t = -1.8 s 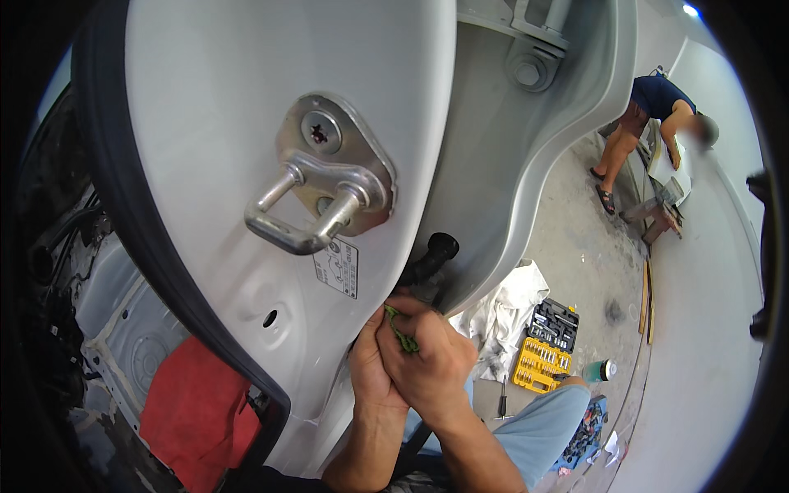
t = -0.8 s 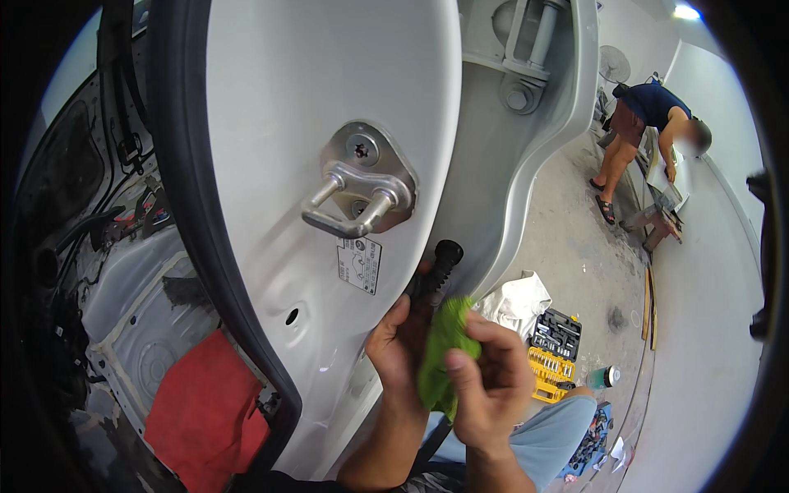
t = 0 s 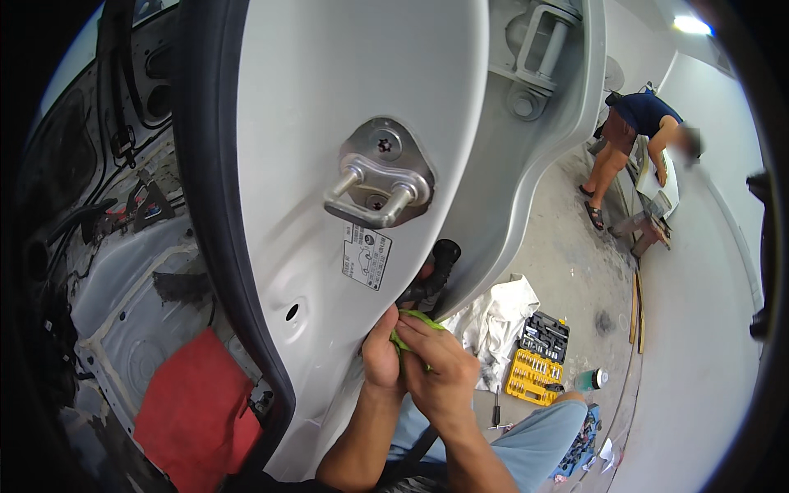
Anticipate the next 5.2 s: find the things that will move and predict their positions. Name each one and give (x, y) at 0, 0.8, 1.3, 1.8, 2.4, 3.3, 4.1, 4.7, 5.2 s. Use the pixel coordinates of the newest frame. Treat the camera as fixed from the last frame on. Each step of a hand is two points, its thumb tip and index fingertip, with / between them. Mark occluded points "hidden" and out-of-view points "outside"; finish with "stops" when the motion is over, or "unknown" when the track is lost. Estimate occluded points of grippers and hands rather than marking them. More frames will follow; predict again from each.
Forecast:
green microfiber cloth: (413, 323) (460, 387) (456, 342) (458, 331) (454, 340) (451, 339) (457, 395) (447, 353) (444, 350)
black rubber wiring boot: (434, 274) hidden hidden (438, 266) (441, 261) (441, 266) (447, 250) hidden hidden
white rear car door: (512, 179) (512, 179) (556, 182) (532, 167) (523, 172) (527, 174) (514, 172) (535, 186) (545, 192)
left hand: (379, 299)/(411, 271) (448, 277)/(440, 260) (449, 277)/(438, 263) (458, 261)/(437, 248) (456, 267)/(444, 253) (448, 279)/(439, 261) (442, 299)/(439, 247) (445, 290)/(440, 246) (447, 300)/(438, 250)
right hand: (413, 338)/(412, 316) (496, 355)/(510, 353) (466, 289)/(498, 302) (459, 276)/(500, 297) (451, 290)/(489, 311) (455, 291)/(485, 310) (488, 355)/(517, 364) (456, 311)/(492, 329) (451, 289)/(479, 315)

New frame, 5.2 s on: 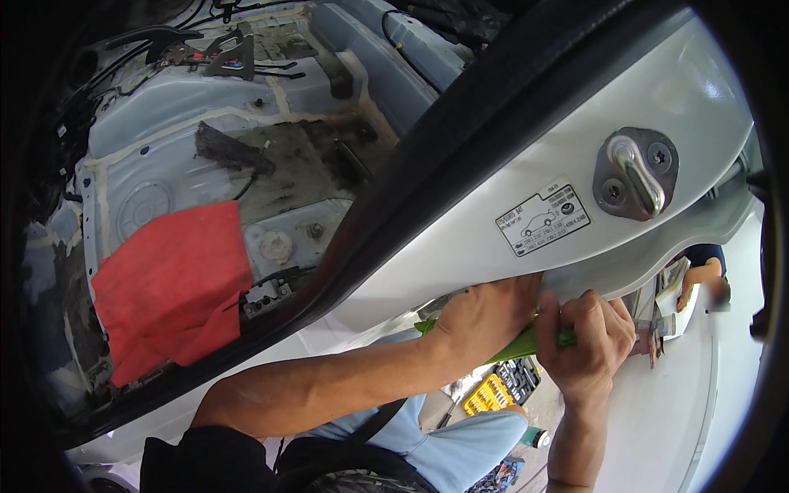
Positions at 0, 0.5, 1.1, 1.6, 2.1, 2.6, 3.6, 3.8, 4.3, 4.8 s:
green microfiber cloth: (518, 344) (521, 348) (549, 358) (542, 360) (540, 340) (505, 361) (511, 369) (518, 370) (536, 367) (537, 363)
black rubber wiring boot: hidden (528, 270) (545, 259) hidden hidden hidden hidden hidden (543, 254) (542, 254)
white rear car door: (641, 256) (644, 241) (645, 241) (660, 215) (700, 216) (700, 226) (702, 235) (711, 257) (671, 246) (641, 257)
left hand: (511, 298)/(531, 250) (520, 303)/(550, 249) (542, 291)/(541, 256) (580, 251)/(571, 252) (561, 247)/(551, 243) (553, 246)/(545, 237) (490, 242)/(483, 226) (496, 270)/(494, 254) (519, 286)/(533, 251) (516, 299)/(530, 258)
right hand: (551, 291)/(570, 327) (544, 305)/(566, 329) (600, 312)/(603, 334) (624, 261)/(610, 288) (594, 240)/(578, 247) (594, 237)/(575, 224) (601, 251)/(578, 216) (611, 248)/(585, 215) (633, 271)/(605, 260) (634, 265)/(607, 251)

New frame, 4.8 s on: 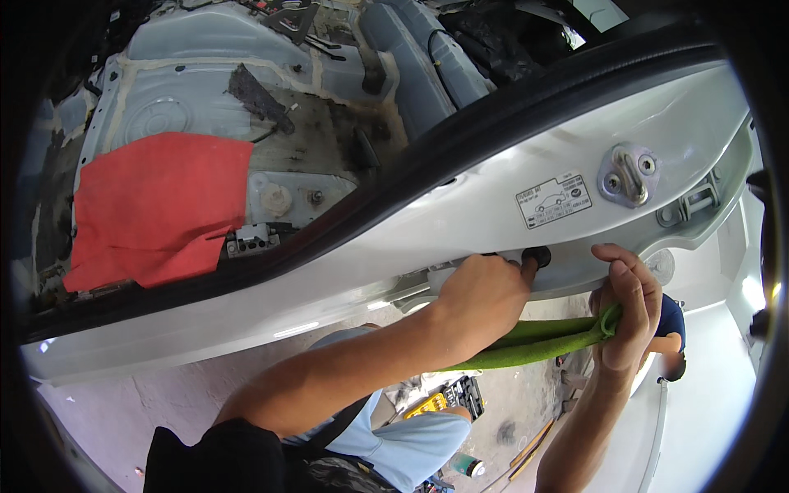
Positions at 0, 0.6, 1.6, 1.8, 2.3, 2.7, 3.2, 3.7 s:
green microfiber cloth: (524, 343) (417, 323) (417, 316) (417, 316) (405, 323) (395, 321) (380, 311) (185, 184)
black rubber wiring boot: (534, 256) (488, 259) (481, 265) (479, 265) (475, 269) (483, 274) (488, 271) (493, 265)
left hand: (504, 292)/(521, 260) (502, 305)/(500, 300) (493, 314)/(493, 305) (491, 314)/(491, 305) (488, 317)/(492, 304) (480, 304)/(471, 278) (446, 317)/(463, 292) (198, 216)/(170, 151)
right hand: (619, 261)/(596, 250) (539, 284)/(534, 256) (528, 285)/(532, 274) (526, 289)/(529, 280) (522, 295)/(520, 289) (492, 291)/(514, 265) (481, 282)/(489, 236) (501, 275)/(509, 248)

